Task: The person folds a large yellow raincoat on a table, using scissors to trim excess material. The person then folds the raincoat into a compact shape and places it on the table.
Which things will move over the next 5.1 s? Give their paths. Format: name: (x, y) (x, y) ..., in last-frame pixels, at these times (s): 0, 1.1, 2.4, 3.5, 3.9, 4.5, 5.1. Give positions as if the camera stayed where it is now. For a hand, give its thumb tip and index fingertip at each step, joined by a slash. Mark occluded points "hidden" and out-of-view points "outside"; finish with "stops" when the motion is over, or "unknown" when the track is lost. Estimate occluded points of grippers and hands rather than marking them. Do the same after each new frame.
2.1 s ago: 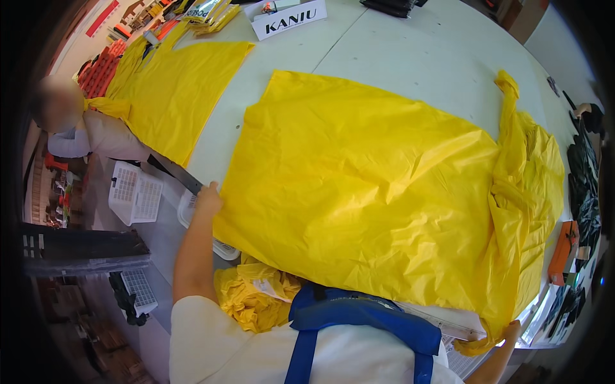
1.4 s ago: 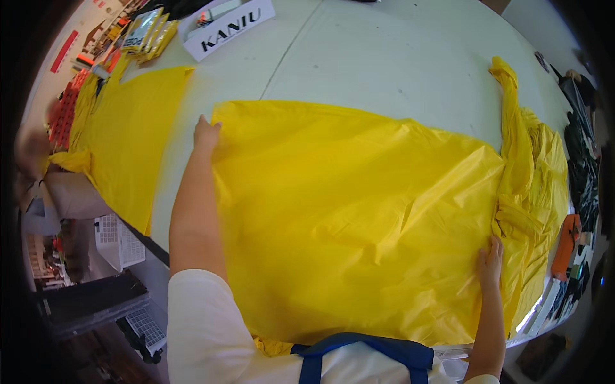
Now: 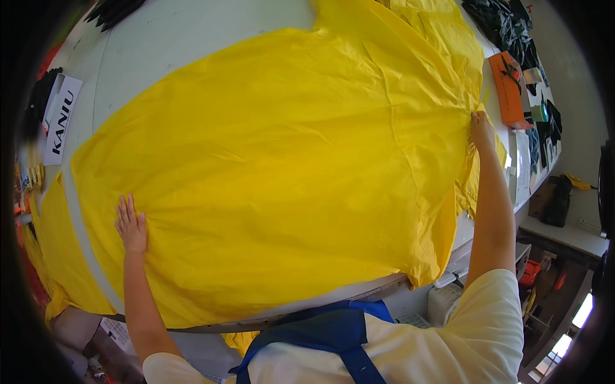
large yellow raincoat: (283, 173) (362, 194) (311, 206) (268, 206) (229, 231) (192, 296) (240, 329)
left hand: (140, 212)/(128, 197) (445, 168)/(462, 169) (383, 268)/(393, 256) (303, 280)/(302, 266) (223, 267)/(206, 256) (264, 305)/(266, 309) (307, 351)/(288, 325)
right hand: (471, 113)/(477, 114) (434, 223)/(435, 225) (431, 332)/(420, 323) (442, 184)/(442, 177) (336, 242)/(329, 223) (280, 294)/(276, 275) (381, 282)/(354, 291)

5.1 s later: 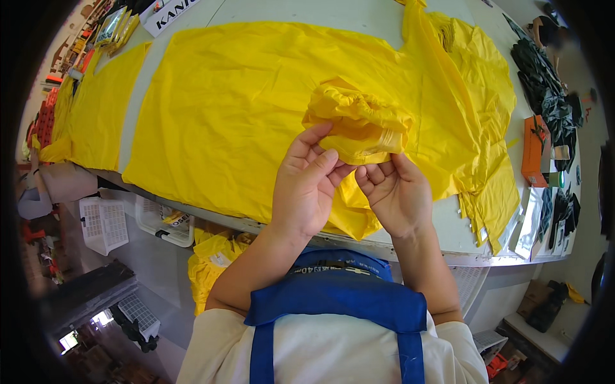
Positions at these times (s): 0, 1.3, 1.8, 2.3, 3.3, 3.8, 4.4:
large yellow raincoat: (288, 120) (379, 125) (355, 123) stops
small metal thread scissors: hidden (445, 206) (452, 195) (449, 197) (436, 198) (451, 195) (439, 220)
left hand: (331, 153)/(330, 125) (423, 181)/(421, 139) (413, 191)/(415, 147) (406, 196)/(413, 151) (408, 202)/(419, 159) (412, 196)/(419, 156) (415, 204)/(410, 173)
right hand: (400, 149)/(381, 139) (443, 215)/(444, 213) (424, 186)/(431, 181) (431, 209)/(459, 184) (432, 209)/(449, 192) (441, 205)/(462, 190) (431, 201)/(437, 195)

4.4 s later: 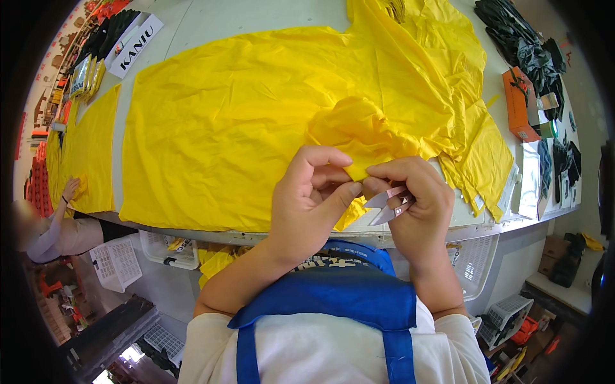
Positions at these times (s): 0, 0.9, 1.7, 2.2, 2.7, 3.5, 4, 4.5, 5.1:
large yellow raincoat: (274, 125) (271, 130) (273, 129) (275, 129) (275, 128) (265, 127) (241, 138) (247, 142) (232, 145)
small metal thread scissors: (392, 203) (397, 182) (390, 186) (387, 185) (386, 181) (449, 191) stops
left hand: (358, 191)/(343, 159) (350, 186)/(345, 159) (353, 193)/(341, 158) (351, 193)/(338, 155) (355, 197)/(339, 154) (261, 186)/(252, 177) (265, 228)/(275, 213) (187, 193)/(187, 186) (186, 182)/(186, 180)
right hand: (376, 184)/(377, 176) (395, 196)/(409, 170) (382, 197)/(395, 179) (383, 197)/(399, 178) (381, 194)/(396, 172) (405, 169)/(408, 157) (296, 195)/(297, 177) (347, 219)/(339, 205) unknown

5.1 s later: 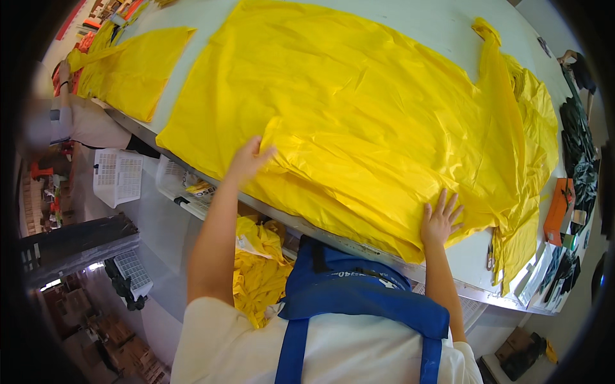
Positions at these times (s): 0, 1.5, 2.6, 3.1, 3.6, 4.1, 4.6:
large yellow raincoat: (341, 130) (357, 139) (387, 155) (404, 142) (408, 160) (382, 159) (397, 137)
left hand: (271, 141)/(268, 138) (334, 166)/(330, 140) (462, 153)/(466, 136) (459, 164)/(461, 149) (460, 118)/(448, 116) (390, 72)/(383, 55) (412, 161)/(411, 125)

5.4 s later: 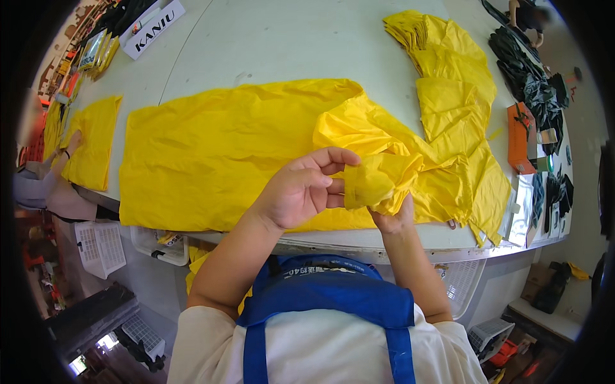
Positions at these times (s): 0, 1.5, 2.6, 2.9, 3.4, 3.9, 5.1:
large yellow raincoat: (283, 154) (259, 157) (246, 152) (248, 152) (244, 158) (255, 187) (246, 190)
left hand: (327, 179)/(354, 155) (204, 122)/(207, 106) (193, 121)/(196, 123) (209, 102)/(206, 98) (207, 102)/(205, 94) (197, 216)/(194, 209) (248, 207)/(239, 183)
right hand: (402, 169)/(384, 154) (369, 96)/(368, 94) (369, 87)/(373, 91) (368, 88)/(372, 89) (383, 94)/(381, 85) (385, 228)/(382, 221) (317, 179)/(315, 163)

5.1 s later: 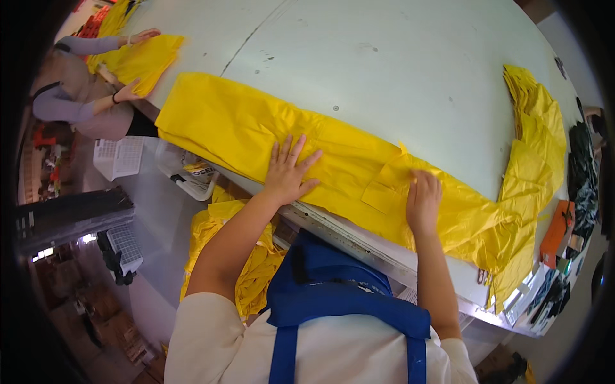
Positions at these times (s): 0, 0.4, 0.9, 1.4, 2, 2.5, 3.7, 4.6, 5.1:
large yellow raincoat: (327, 163) (308, 152) (289, 147) (340, 163) (463, 204) (450, 214) (432, 197) (477, 216) (479, 215)
left hand: (317, 181)/(320, 152) (314, 177)/(314, 149) (198, 139)/(193, 142) (96, 55)/(138, 14) (466, 253)/(474, 238) (392, 138)/(384, 134) (352, 167)/(349, 141) (508, 235)/(504, 212) (435, 243)/(464, 230)
right hand: (405, 188)/(409, 171) (388, 154)/(402, 132) (359, 204)/(373, 175) (328, 219)/(349, 192) (351, 257)/(347, 237) (512, 235)/(513, 241) (479, 200)/(495, 189) (446, 198)/(452, 186) (444, 204)/(453, 194)

